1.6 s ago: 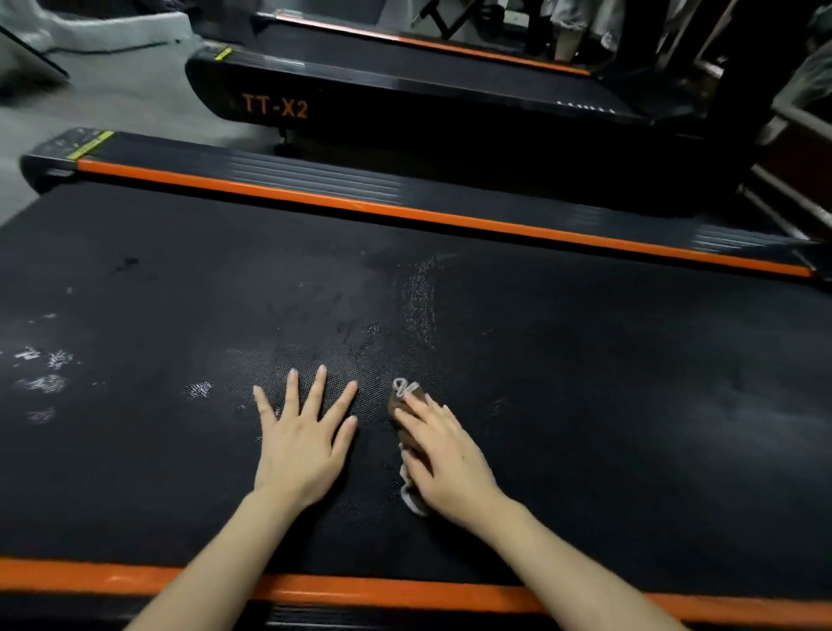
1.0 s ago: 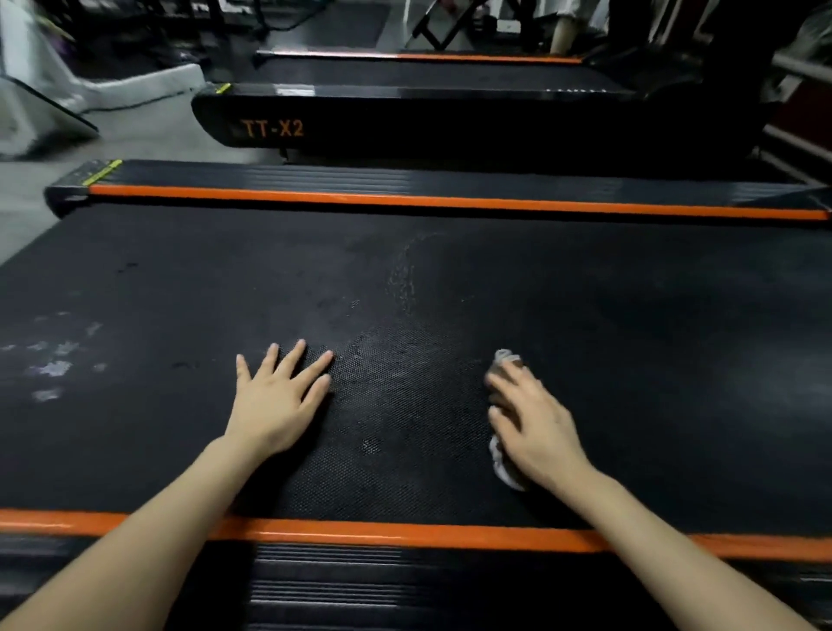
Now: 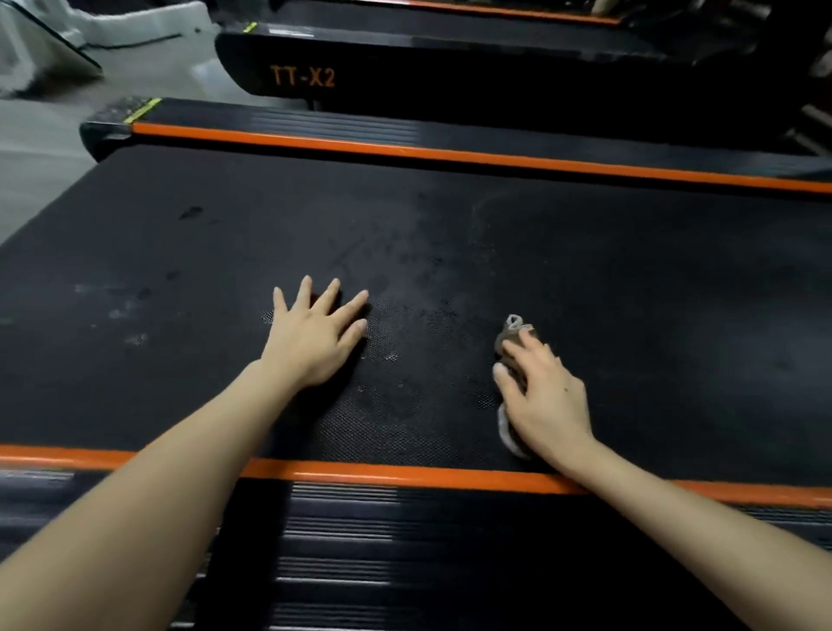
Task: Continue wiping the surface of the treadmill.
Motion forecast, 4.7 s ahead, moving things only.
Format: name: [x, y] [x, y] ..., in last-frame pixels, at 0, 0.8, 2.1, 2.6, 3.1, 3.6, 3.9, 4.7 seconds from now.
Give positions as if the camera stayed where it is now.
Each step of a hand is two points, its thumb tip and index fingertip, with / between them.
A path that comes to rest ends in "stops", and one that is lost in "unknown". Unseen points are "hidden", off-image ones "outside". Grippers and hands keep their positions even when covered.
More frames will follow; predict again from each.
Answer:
brown cleaning cloth with grey trim: [516, 379] [457, 330] [440, 267] [453, 243] [399, 264] [389, 253] [436, 218] [440, 222]
left hand: [364, 319]/[366, 286] [342, 300]/[345, 268] [343, 302]/[347, 286] [339, 256]/[340, 241] [339, 254]/[340, 237] [340, 256]/[340, 240] [339, 255]/[340, 240] [332, 221]/[332, 212]
right hand: [495, 364]/[501, 338] [426, 322]/[466, 300] [425, 263]/[431, 252] [442, 236]/[448, 232] [391, 248]/[399, 243] [355, 265]/[380, 239] [418, 215]/[423, 213] [429, 213]/[432, 208]

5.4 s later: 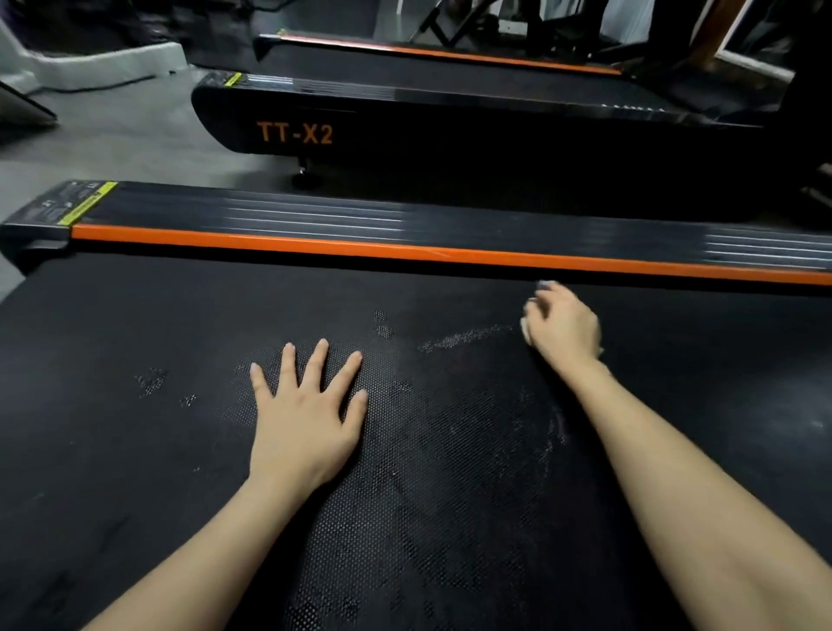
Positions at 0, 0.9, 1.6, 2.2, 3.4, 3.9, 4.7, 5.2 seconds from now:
brown cleaning cloth with grey trim: [541, 312] [460, 296] [412, 480] [461, 385] outside outside [364, 608] [373, 421]
left hand: [363, 392]/[356, 345] [363, 390]/[356, 342] [362, 386]/[357, 346] [354, 518]/[355, 459] outside/[316, 572] [248, 584]/[259, 505] [254, 527]/[260, 459] [239, 434]/[244, 388]
right hand: [529, 304]/[528, 300] [438, 290]/[441, 291] [395, 507]/[395, 466] [449, 386]/[456, 369] outside outside outside/[328, 573] [343, 425]/[348, 386]

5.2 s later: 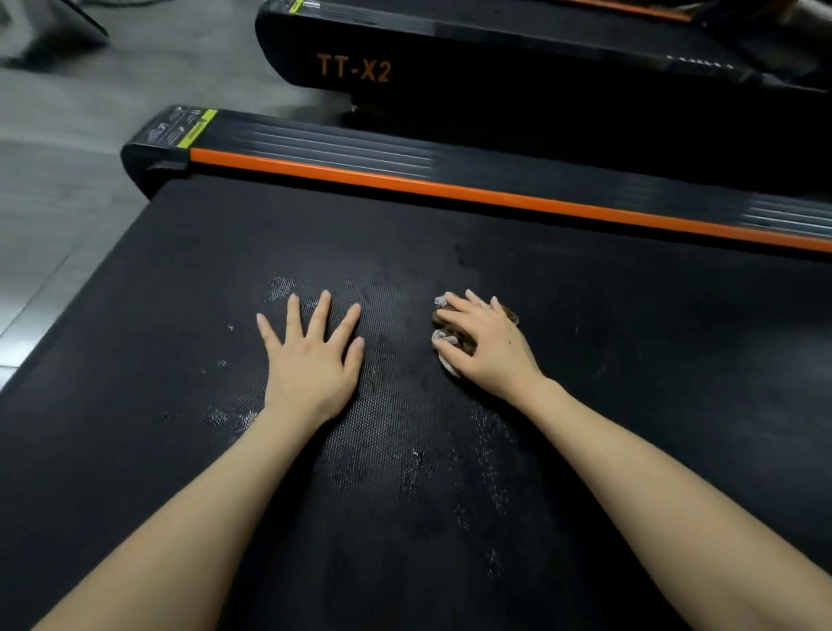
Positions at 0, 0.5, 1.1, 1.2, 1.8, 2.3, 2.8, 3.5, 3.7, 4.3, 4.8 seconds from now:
brown cleaning cloth with grey trim: [460, 336] [432, 334] [489, 250] [485, 246] [453, 238] [470, 321] [555, 461] [600, 579] [596, 590] [400, 426] [337, 451]
left hand: [360, 334]/[356, 300] [361, 336]/[356, 301] [360, 336]/[356, 303] [362, 336]/[357, 303] [363, 336]/[358, 300] [359, 336]/[357, 302] [344, 377]/[345, 338] [356, 429]/[352, 382] [322, 434]/[319, 385] [244, 401]/[234, 350] [236, 402]/[237, 355]
right hand: [437, 336]/[438, 307] [419, 339]/[413, 318] [474, 245]/[477, 246] [472, 236]/[479, 243] [440, 235]/[443, 239] [449, 329]/[451, 324] [536, 468]/[537, 435] [585, 614]/[547, 535] [569, 602]/[546, 551] [380, 427]/[391, 400] [312, 459]/[324, 432]

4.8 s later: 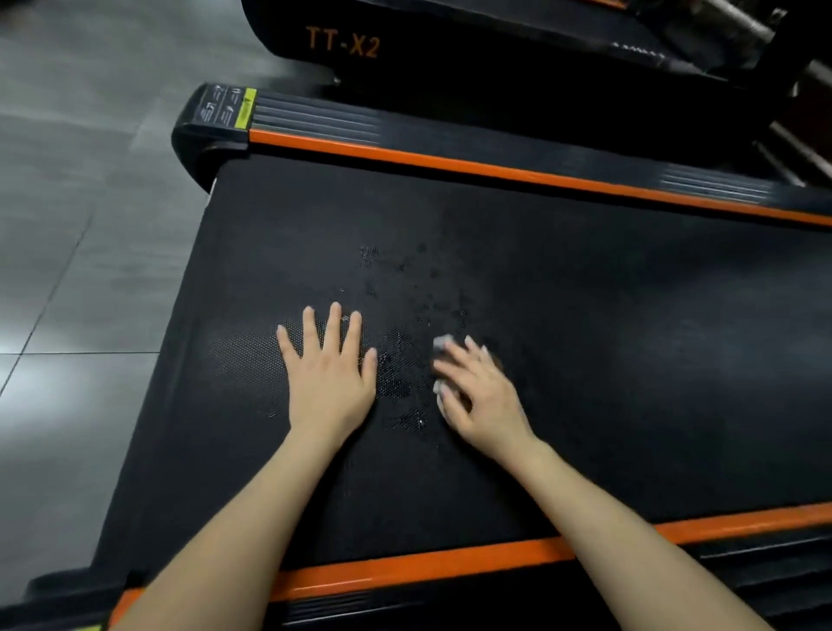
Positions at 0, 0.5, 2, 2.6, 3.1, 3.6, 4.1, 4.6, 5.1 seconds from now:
brown cleaning cloth with grey trim: [454, 377] [461, 356] [407, 252] [385, 226] [423, 194] [373, 259] [391, 308] [411, 370] [480, 406]
left hand: [372, 347]/[351, 313] [353, 315]/[339, 286] [348, 264]/[338, 240] [348, 265]/[337, 240] [348, 265]/[337, 242] [350, 264]/[339, 238] [346, 265]/[337, 240] [344, 267]/[336, 242] [337, 267]/[326, 237]
right hand: [439, 383]/[434, 366] [441, 374]/[438, 340] [392, 262]/[387, 249] [375, 234]/[370, 218] [410, 179]/[417, 185] [362, 274]/[357, 256] [380, 322]/[374, 309] [398, 395]/[389, 371] [462, 419]/[461, 380]

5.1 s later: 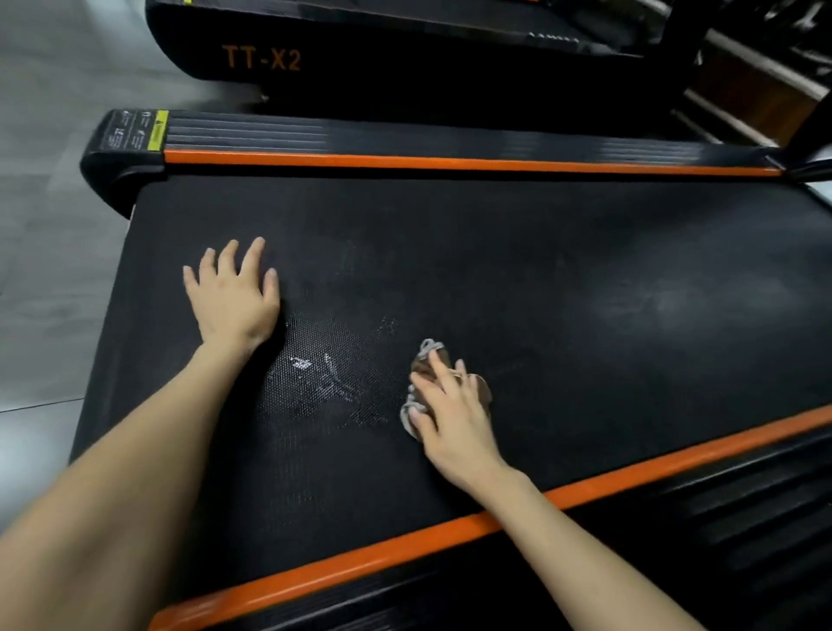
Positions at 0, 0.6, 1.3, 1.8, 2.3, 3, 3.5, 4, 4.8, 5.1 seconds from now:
brown cleaning cloth with grey trim: [433, 388] [356, 442] [333, 393] [311, 352] [264, 385] [438, 398] [348, 432] [316, 406] [224, 310] [219, 325]
left hand: [271, 275]/[257, 247] [229, 400]/[221, 365] [223, 403]/[218, 362] [199, 379]/[193, 339] [200, 381]/[194, 344] [198, 383]/[192, 343] [93, 406]/[127, 395] [100, 416]/[101, 394] [142, 410]/[109, 372] [127, 383]/[113, 359]
right hand: [415, 403]/[412, 367] [338, 462]/[329, 420] [316, 399]/[318, 373] [300, 375]/[294, 340] [263, 428]/[242, 403] [419, 413]/[412, 378] [348, 451]/[325, 418] [321, 421]/[296, 393] [206, 305]/[207, 295] [196, 355]/[196, 317]

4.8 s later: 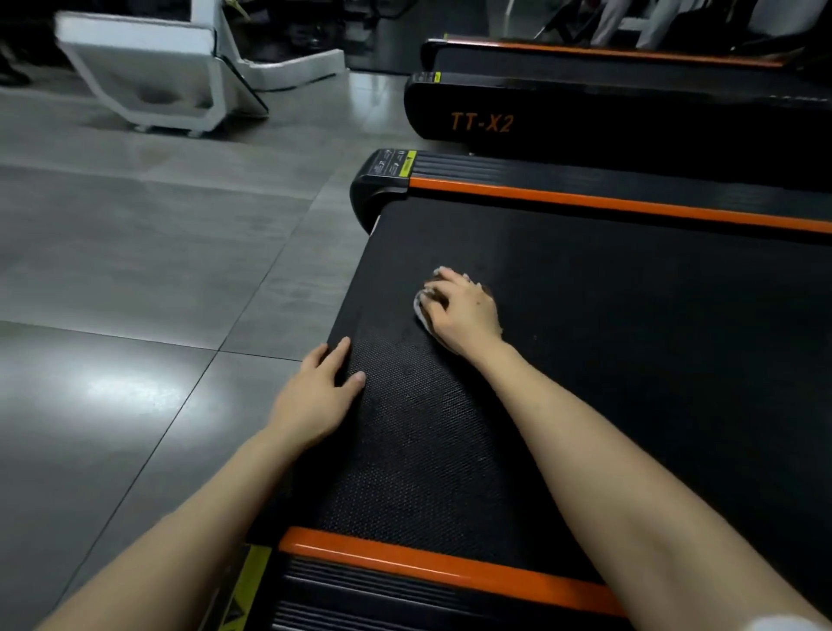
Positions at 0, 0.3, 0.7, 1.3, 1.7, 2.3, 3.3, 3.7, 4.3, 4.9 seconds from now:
brown cleaning cloth with grey trim: [435, 303] [434, 313] [527, 305] [474, 264] [520, 238] [525, 217] [462, 300] [402, 416] [364, 414] [395, 313]
left hand: [364, 366]/[346, 330] [357, 341]/[350, 321] [395, 289]/[395, 267] [410, 266]/[412, 249] [409, 260]/[407, 247] [410, 261]/[405, 245] [409, 268]/[402, 244] [386, 291]/[379, 267] [353, 341]/[344, 316] [357, 323]/[344, 299]
right hand: [426, 294]/[424, 289] [411, 333]/[416, 303] [509, 308]/[515, 297] [458, 275]/[460, 267] [510, 238]/[516, 234] [508, 213]/[519, 216] [459, 312]/[454, 289] [399, 459]/[381, 421] [358, 449]/[348, 421] [397, 331]/[391, 317]

